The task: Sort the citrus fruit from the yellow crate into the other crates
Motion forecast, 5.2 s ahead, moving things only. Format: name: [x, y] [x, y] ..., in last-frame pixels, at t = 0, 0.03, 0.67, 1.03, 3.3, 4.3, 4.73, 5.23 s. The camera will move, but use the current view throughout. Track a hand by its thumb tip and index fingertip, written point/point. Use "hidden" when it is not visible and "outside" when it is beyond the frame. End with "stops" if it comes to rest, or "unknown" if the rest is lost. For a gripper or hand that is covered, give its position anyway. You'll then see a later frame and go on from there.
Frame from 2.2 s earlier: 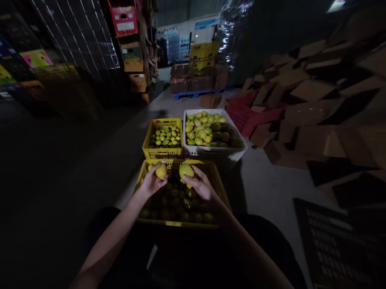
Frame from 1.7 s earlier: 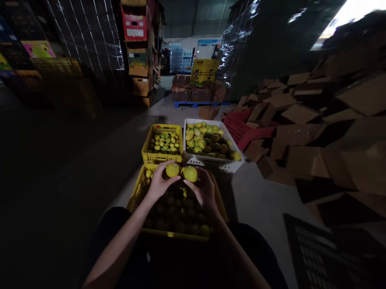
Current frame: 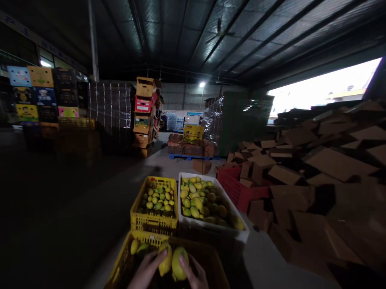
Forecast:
yellow lemon: [165, 258] [164, 259] [163, 263] [167, 256] hidden [164, 223] [160, 222] [159, 223]
yellow-green lemon: [180, 263] [180, 263] [179, 265] [182, 262] [179, 232] [183, 226] [176, 226] [176, 229]
left hand: [164, 250]/[167, 252] [165, 250]/[167, 252] [165, 254]/[166, 256] [172, 255]/[173, 258] unknown
right hand: [179, 255]/[175, 254] [180, 255]/[175, 253] [178, 257]/[173, 256] [182, 257]/[178, 258] [179, 220]/[178, 225] [187, 231]/[188, 224] [185, 232]/[185, 224] [175, 235]/[178, 222]

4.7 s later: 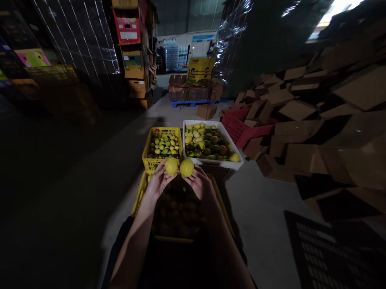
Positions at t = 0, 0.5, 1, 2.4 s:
yellow lemon: [171, 166] [171, 168] [166, 174] [173, 224]
yellow-green lemon: [186, 168] [187, 170] [191, 177] [185, 187]
left hand: [166, 167]/[165, 156] [174, 174]/[171, 163] [166, 166]/[171, 163] [179, 206]/[180, 223]
right hand: [194, 171]/[194, 165] [186, 175]/[188, 165] [195, 167]/[187, 166] [184, 176]/[183, 178]

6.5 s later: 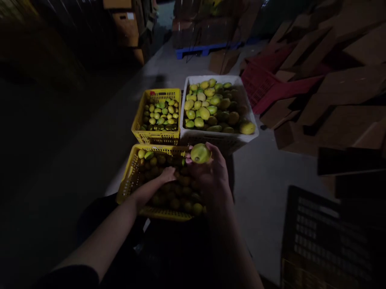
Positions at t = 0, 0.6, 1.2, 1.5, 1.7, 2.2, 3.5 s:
oblong yellow-green lemon: [200, 153] [183, 150] [158, 154] [160, 154] [162, 152] [168, 152] [167, 155]
right hand: [205, 143]/[202, 145] [190, 148]/[189, 144] [155, 160]/[162, 151] [156, 159]/[160, 150] [155, 160]/[165, 146] [161, 159]/[174, 143] [172, 145]/[165, 154]

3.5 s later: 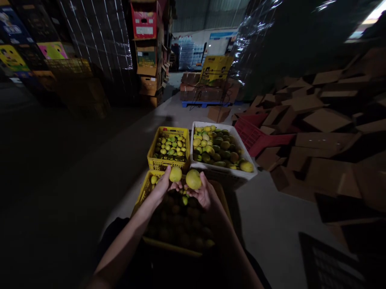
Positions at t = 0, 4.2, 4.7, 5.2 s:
left hand: [172, 165]/[180, 180] [163, 178]/[162, 176] [161, 184]/[161, 181] [169, 191]/[166, 190]
right hand: [199, 171]/[190, 178] [190, 196]/[189, 194] unknown

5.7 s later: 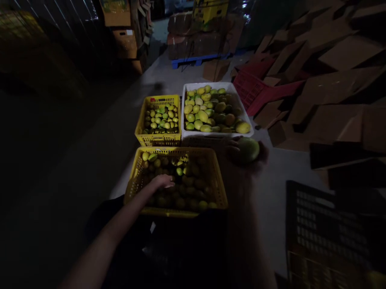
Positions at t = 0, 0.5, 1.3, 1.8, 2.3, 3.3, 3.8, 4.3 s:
large green lemon: [245, 151] [263, 156] [193, 142] [173, 149] [174, 150] [185, 155] [183, 159] [182, 159]
light green lemon: hidden hidden [153, 140] [156, 146] [157, 151] [156, 152] [156, 153] [157, 158]
left hand: [174, 185]/[171, 182] [188, 173]/[187, 171] [147, 132]/[163, 135] [151, 138]/[158, 145] [149, 139]/[160, 145] [150, 141]/[155, 141] [150, 144]/[155, 141] [155, 145]/[160, 145]
right hand: [261, 141]/[249, 134] [282, 144]/[263, 139] [207, 134]/[199, 133] [168, 151]/[177, 142] [176, 146]/[177, 141] [189, 141]/[181, 145] [184, 146]/[182, 150] unknown

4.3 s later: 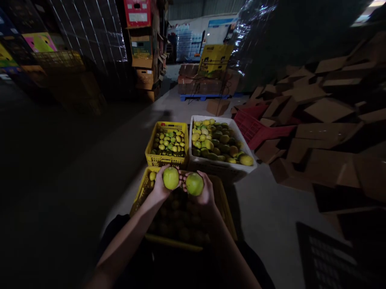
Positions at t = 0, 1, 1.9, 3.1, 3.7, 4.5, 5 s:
light green lemon: [171, 178] [169, 175] [173, 173] [174, 180] [176, 171] stops
left hand: [170, 166]/[176, 167] [165, 167]/[172, 165] [170, 169]/[175, 164] [172, 171]/[180, 167] [172, 166]/[180, 159] [169, 164]/[173, 158] [173, 167]/[175, 161]

